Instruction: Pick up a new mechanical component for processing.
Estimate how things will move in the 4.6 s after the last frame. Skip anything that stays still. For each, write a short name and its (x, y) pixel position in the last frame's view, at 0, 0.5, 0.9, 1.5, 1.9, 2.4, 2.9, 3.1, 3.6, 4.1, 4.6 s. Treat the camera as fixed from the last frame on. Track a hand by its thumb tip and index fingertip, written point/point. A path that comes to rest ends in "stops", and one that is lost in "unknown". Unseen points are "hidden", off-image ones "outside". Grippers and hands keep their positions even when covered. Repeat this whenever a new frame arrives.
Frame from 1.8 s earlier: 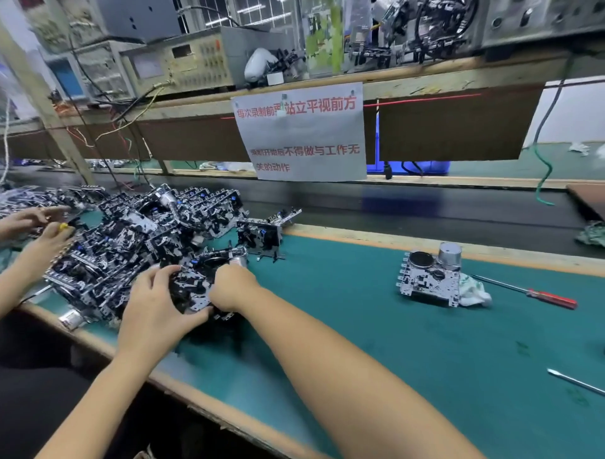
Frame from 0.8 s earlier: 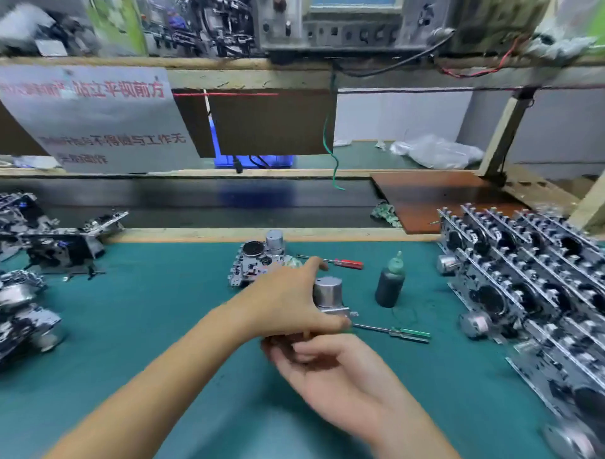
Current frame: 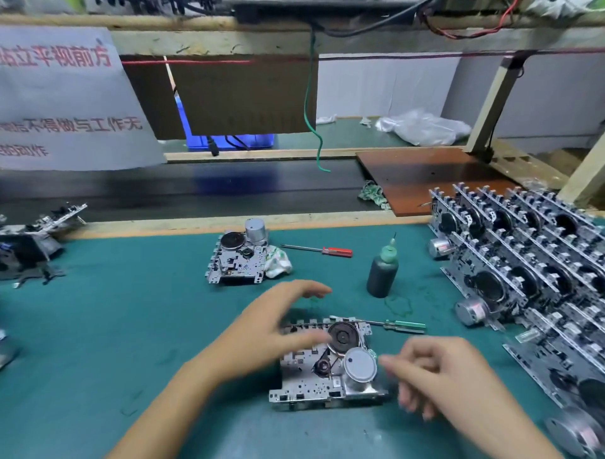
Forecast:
metal cassette mechanism with motor: (326, 367) (325, 347) (316, 334) (335, 337) (334, 338) (333, 337) (331, 338) (327, 340) (286, 341) (294, 321) (299, 328)
green-handled screwdriver: (386, 325) (386, 325) (386, 325) (386, 325) (386, 325) (386, 325) (386, 325) (386, 325) (386, 325) (351, 313) (367, 351)
left hand: (333, 335)/(337, 295) (315, 338)/(311, 324) (307, 310)/(303, 272) (303, 388)/(307, 285) (307, 382)/(315, 276) (320, 384)/(327, 280) (323, 412)/(322, 280) (327, 411)/(316, 275) (250, 271)/(341, 280) (264, 276)/(318, 291) (273, 282)/(325, 309)
right hand: (371, 359)/(391, 385) (335, 331)/(343, 315) (325, 305)/(306, 294) (352, 382)/(331, 291) (347, 384)/(330, 297) (343, 386)/(327, 294) (338, 394)/(327, 283) (338, 376)/(323, 288) (291, 398)/(281, 383) (346, 305)/(357, 308) (324, 328)/(347, 370)

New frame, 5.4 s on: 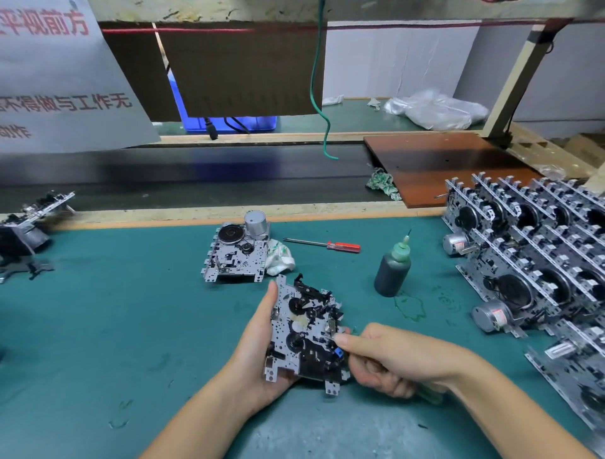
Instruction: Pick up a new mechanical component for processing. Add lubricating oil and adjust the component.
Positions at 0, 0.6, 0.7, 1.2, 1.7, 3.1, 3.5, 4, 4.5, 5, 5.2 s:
metal cassette mechanism with motor: (306, 333) (306, 329) (306, 326) (324, 367) (338, 351) (341, 362) (341, 358) (347, 359) (341, 357) (341, 356) (338, 352)
green-handled screwdriver: (397, 376) (389, 348) (402, 337) (403, 329) stops
left hand: (278, 280)/(329, 305) (266, 278)/(328, 306) (261, 274)/(329, 308) (270, 278)/(308, 358) (340, 420)/(268, 398) (328, 424)/(268, 413) (341, 422)/(268, 410) (349, 452)/(282, 412) (336, 406)/(274, 404) (337, 411)/(269, 404) (331, 390)/(263, 398)
right hand: (328, 332)/(375, 379) (349, 305)/(366, 357) (370, 298)/(374, 327) (363, 393)/(380, 357) (366, 378)/(401, 372) (365, 397)/(402, 384) (365, 398)/(405, 390) (360, 397)/(406, 382) (362, 410)/(403, 392) (363, 397)/(402, 384) (368, 387)/(397, 373)

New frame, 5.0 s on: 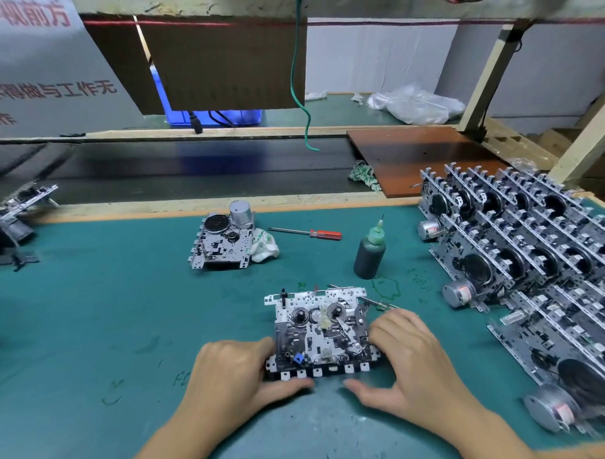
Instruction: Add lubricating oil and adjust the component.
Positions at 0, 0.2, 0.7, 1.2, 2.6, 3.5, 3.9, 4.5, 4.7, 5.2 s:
metal cassette mechanism with motor: (320, 331) (318, 327) (297, 306) (299, 308) (298, 306) (358, 319) (354, 320) (344, 318) stops
dark oil bottle with green nozzle: (370, 253) (370, 253) (371, 249) (400, 293) (400, 313) (390, 256) (398, 252) (394, 251) (395, 242) (395, 242)
left hand: (316, 377)/(254, 376) (309, 358)/(248, 370) (301, 348)/(255, 359) (302, 350)/(245, 356) (302, 348)/(244, 357) (370, 344)/(358, 310) (360, 376)/(372, 282) (329, 376)/(324, 267) (335, 378)/(327, 267) (327, 322)/(306, 312)
right hand: (340, 367)/(377, 354) (345, 357)/(372, 345) (356, 249)/(367, 243) (387, 280)/(392, 278) (392, 297)/(395, 294) (376, 271)/(386, 247) (378, 264)/(393, 243) (376, 267)/(398, 243) (408, 265)/(415, 272) (363, 314)/(371, 338)

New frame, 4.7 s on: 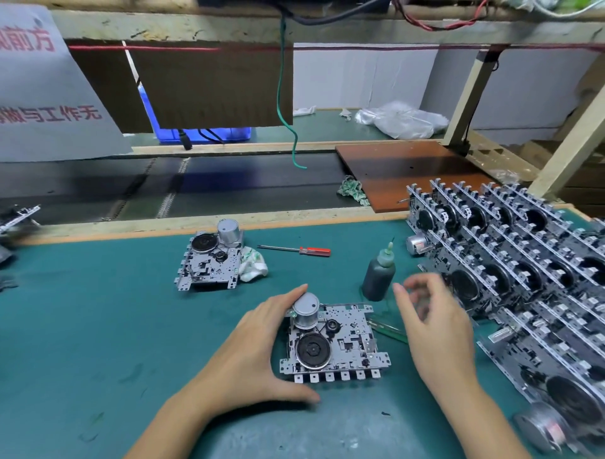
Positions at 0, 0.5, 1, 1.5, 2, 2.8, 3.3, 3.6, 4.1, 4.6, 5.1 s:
metal cassette mechanism with motor: (333, 342) (327, 344) (307, 332) (300, 355) (316, 360) (316, 356) (317, 358) stops
left hand: (325, 405)/(314, 289) (315, 346)/(294, 335) (327, 369)/(301, 350) (310, 335)/(306, 309) (319, 344)/(327, 314) (314, 339)/(327, 309) (317, 342)/(331, 322) (317, 343)/(330, 321) (315, 346)/(329, 325) (318, 345)/(330, 319) (317, 346)/(332, 320)
right hand: (395, 284)/(403, 291) (352, 335)/(360, 360) (292, 298)/(311, 290) (318, 344)/(311, 297) (324, 364)/(324, 333) (322, 363)/(322, 333) (322, 368)/(322, 334) (345, 373)/(349, 338) (335, 379)/(330, 328) (325, 371)/(321, 330) (341, 385)/(334, 344)

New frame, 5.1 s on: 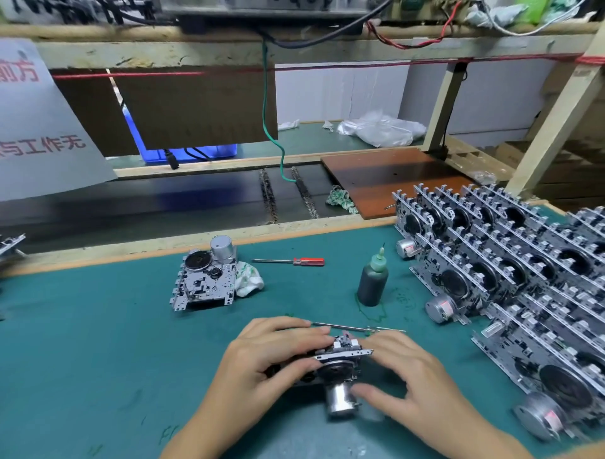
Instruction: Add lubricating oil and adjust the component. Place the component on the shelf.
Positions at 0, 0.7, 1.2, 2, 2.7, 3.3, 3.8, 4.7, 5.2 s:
metal cassette mechanism with motor: (324, 365) (405, 322) (585, 170) (547, 207) (542, 203) outside hidden hidden hidden
metal cassette mechanism with motor: hidden hidden hidden hidden hidden hidden hidden (165, 364) (312, 371)
left hand: (319, 354)/(331, 327) (377, 318)/(353, 308) outside/(600, 112) (542, 206)/(532, 190) (547, 204)/(534, 185) (469, 252)/(455, 250) (97, 458)/(92, 406) (152, 396)/(133, 370) (313, 448)/(303, 335)
right hand: (345, 392)/(334, 351) (368, 322)/(395, 320) outside (548, 189)/(555, 198) (538, 195)/(551, 190) (481, 254)/(462, 236) (113, 430)/(108, 407) (207, 357)/(188, 327) (344, 424)/(348, 379)

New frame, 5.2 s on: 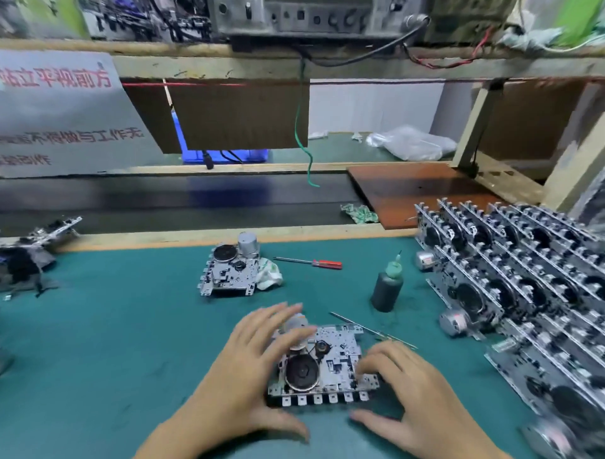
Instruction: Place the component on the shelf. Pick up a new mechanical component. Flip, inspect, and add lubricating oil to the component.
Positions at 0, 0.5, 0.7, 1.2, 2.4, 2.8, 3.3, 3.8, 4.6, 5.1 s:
metal cassette mechanism with motor: (321, 362) (322, 362) (321, 362) (322, 365) (283, 329) (286, 334) (289, 338) (289, 335) (290, 336) (293, 341)
green-handled screwdriver: (376, 333) (376, 333) (376, 333) (376, 333) (347, 319) (353, 349) (360, 364) (361, 368) (350, 358) (355, 325)
left hand: (316, 433)/(316, 328) (311, 426)/(296, 307) (309, 412)/(303, 306) (319, 432)/(298, 301) (258, 285)/(308, 302) (262, 289)/(312, 312) (266, 289)/(291, 314) (266, 289)/(313, 314) (269, 289)/(312, 310) (265, 282)/(294, 310)
right hand: (348, 416)/(356, 374) (368, 365)/(373, 348) (366, 364)/(371, 348) (331, 432)/(321, 302) (338, 314)/(347, 306) (317, 326)/(331, 359) (314, 337)/(332, 365) (312, 335)/(341, 370) (312, 335)/(348, 372) (316, 341)/(323, 330)

